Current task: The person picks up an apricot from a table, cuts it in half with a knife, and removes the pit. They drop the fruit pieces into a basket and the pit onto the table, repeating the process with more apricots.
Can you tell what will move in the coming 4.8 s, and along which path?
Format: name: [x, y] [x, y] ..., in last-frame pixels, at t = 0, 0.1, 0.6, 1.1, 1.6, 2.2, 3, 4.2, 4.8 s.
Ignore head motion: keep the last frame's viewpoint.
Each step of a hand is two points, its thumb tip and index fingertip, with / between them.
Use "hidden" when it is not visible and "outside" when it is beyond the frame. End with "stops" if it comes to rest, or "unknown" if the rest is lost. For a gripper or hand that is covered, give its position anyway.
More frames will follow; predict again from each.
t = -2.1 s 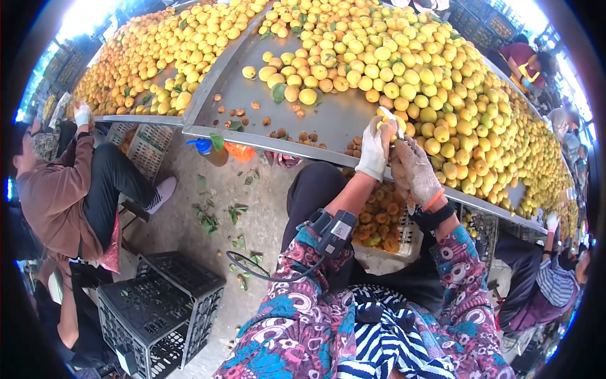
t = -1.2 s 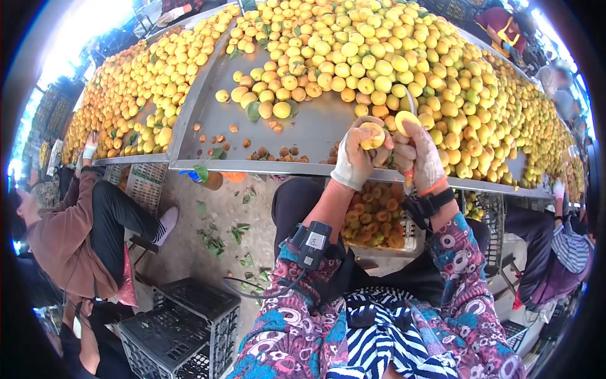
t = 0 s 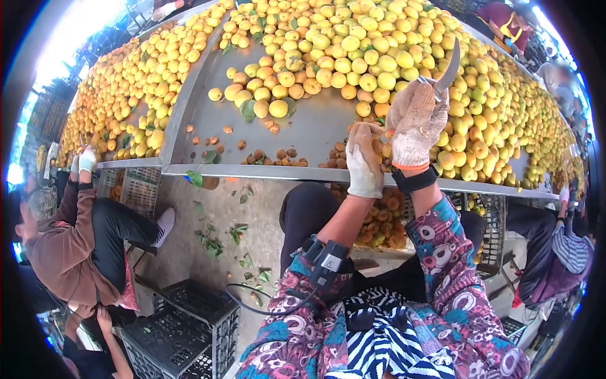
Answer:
curved knife with red handle: [439, 87] [438, 87] [403, 78] [394, 87] [379, 74] [364, 111] [412, 110] [424, 160] [451, 150]
yellow apricot: [381, 145] [377, 146] [360, 138] [357, 137] [345, 121] [357, 126] [344, 122] [387, 164] hidden
left hand: [367, 130]/[376, 133] [368, 132]/[373, 133] [349, 121]/[357, 121] [347, 119]/[357, 117] [324, 108]/[332, 105] [346, 108]/[358, 107] [329, 110]/[348, 103] [379, 153]/[385, 145] [424, 200]/[428, 193]
right hand: [434, 88]/[413, 85] [436, 93]/[410, 88] [401, 80]/[382, 83] [383, 75]/[370, 77] [369, 74]/[364, 82] [358, 127]/[359, 112] [399, 117]/[398, 119] [404, 170]/[406, 163] [439, 152]/[441, 154]

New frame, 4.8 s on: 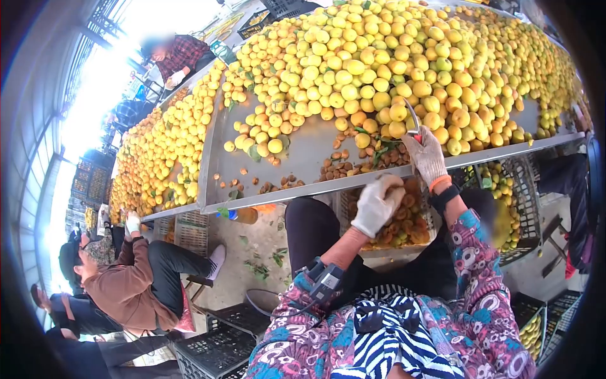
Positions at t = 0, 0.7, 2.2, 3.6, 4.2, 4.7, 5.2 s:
curved knife with red handle: [417, 132] [418, 141] [351, 158] [343, 158] [338, 159] [339, 160] [346, 162]
yellow apricot: [362, 140] [364, 133] [319, 147] [313, 149] [324, 154] [330, 156] [344, 162]
left hand: [396, 187]/[397, 180] [372, 139]/[358, 125] [327, 155]/[316, 135] [321, 157]/[315, 137] [333, 162]/[328, 146] [338, 165]/[326, 148] [342, 169]/[336, 160]
right hand: [404, 138]/[410, 139] [409, 147]/[409, 146] [348, 170]/[348, 160] [343, 171]/[346, 165] [340, 167]/[346, 162] [342, 172]/[350, 163] [357, 173]/[355, 164]

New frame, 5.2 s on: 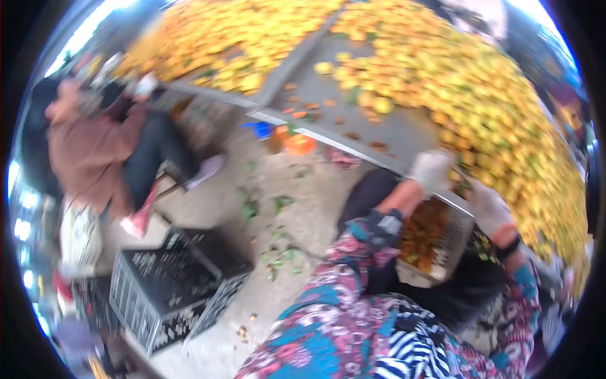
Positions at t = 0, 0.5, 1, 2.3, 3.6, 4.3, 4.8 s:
curved knife with red handle: [467, 180] [468, 182] hidden [485, 151] [531, 156] [494, 139] [497, 130]
yellow apricot: [454, 174] [454, 165] [452, 159] [458, 144] [468, 179] [454, 171] [449, 166]
left hand: [448, 178]/[448, 167] [453, 174]/[449, 160] [453, 160]/[455, 159] [452, 152]/[453, 151] [469, 171]/[474, 173] [453, 160]/[455, 158] [444, 149]/[445, 148]
right hand: [471, 196]/[470, 187] [468, 190]/[468, 182] [459, 184]/[456, 166] [473, 147]/[471, 150] [526, 151]/[514, 147] [478, 133]/[482, 124] [490, 129]/[481, 125]

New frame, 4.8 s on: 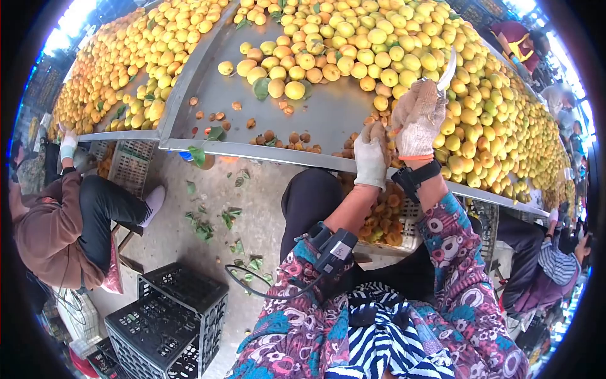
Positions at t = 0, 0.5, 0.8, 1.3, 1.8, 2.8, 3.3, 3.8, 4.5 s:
curved knife with red handle: [440, 90] [428, 65] [429, 73] [429, 90] [430, 90] [431, 113] [454, 119] [479, 168] [477, 174]
yellow apricot: [386, 142] [390, 134] [387, 136] [383, 134] [379, 128] [387, 120] [385, 129] hidden hidden
left hand: [376, 125]/[378, 121] [381, 118]/[385, 124] [377, 120]/[379, 134] [369, 119]/[377, 125] [367, 109]/[374, 113] [370, 112]/[388, 109] [377, 119]/[394, 117] [434, 201]/[439, 192] [390, 129]/[390, 111]
right hand: [429, 90]/[417, 87] [412, 74]/[405, 70] [417, 80]/[404, 71] [424, 86]/[411, 92] [427, 81]/[418, 89] [408, 113]/[409, 118] [446, 120]/[444, 124] [470, 165]/[468, 172] [471, 174]/[467, 177]

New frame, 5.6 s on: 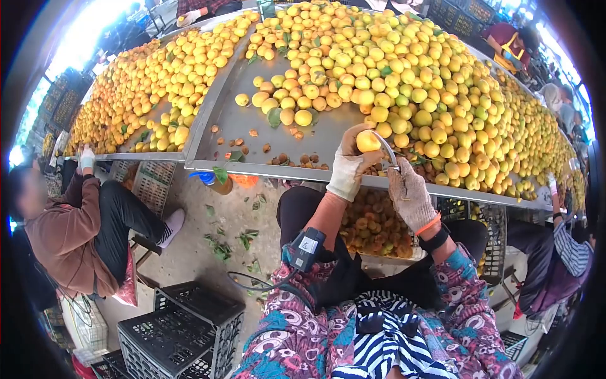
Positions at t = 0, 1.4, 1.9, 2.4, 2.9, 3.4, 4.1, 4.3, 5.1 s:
curved knife with red handle: [395, 166] [389, 159] [387, 157] [378, 154] [413, 153] [443, 167] [443, 167] [440, 167] [455, 130]
yellow-orange apricot: [368, 141] [375, 144] [377, 147] [370, 144] [372, 146] [409, 177] [419, 180] [408, 170] [386, 165]
left hand: [380, 154]/[369, 126] [378, 144]/[372, 134] [369, 144]/[371, 144] [366, 141]/[366, 139] [359, 136]/[374, 145] [406, 167]/[415, 178] [422, 181]/[420, 174] [409, 169]/[409, 163] [376, 149]/[391, 158]
right hand: [390, 175]/[391, 170] [388, 171]/[393, 165] [385, 167]/[392, 159] [375, 165]/[377, 153] [397, 159]/[403, 157] [437, 168]/[427, 173] [439, 173]/[433, 177] [428, 174]/[427, 179] [446, 127]/[436, 138]

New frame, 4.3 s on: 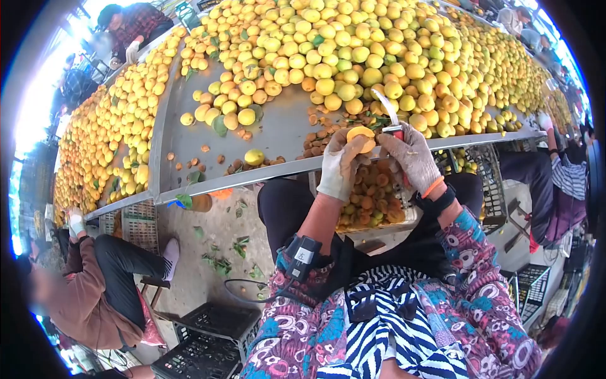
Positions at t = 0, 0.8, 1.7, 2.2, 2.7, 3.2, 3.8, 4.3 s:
curved knife with red handle: [395, 126] [396, 80] [346, 80] [369, 66] [359, 66] [341, 69] [470, 124] [473, 136]
yellow-orange apricot: [361, 139] [334, 141] [335, 146] [337, 138] [344, 128] [303, 116] [377, 153] hidden
left hand: [360, 139]/[361, 131] [317, 128]/[339, 132] [322, 132]/[333, 137] [321, 125]/[336, 135] [328, 121]/[339, 115] [309, 115]/[299, 110] [384, 155]/[383, 145] [428, 129]/[431, 113]
right hand: [383, 138]/[385, 142] [384, 79]/[377, 96] [335, 85]/[330, 76] [353, 66]/[348, 85] [344, 69]/[344, 83] [332, 75]/[330, 79] [459, 118]/[451, 126] [469, 135]/[461, 136]

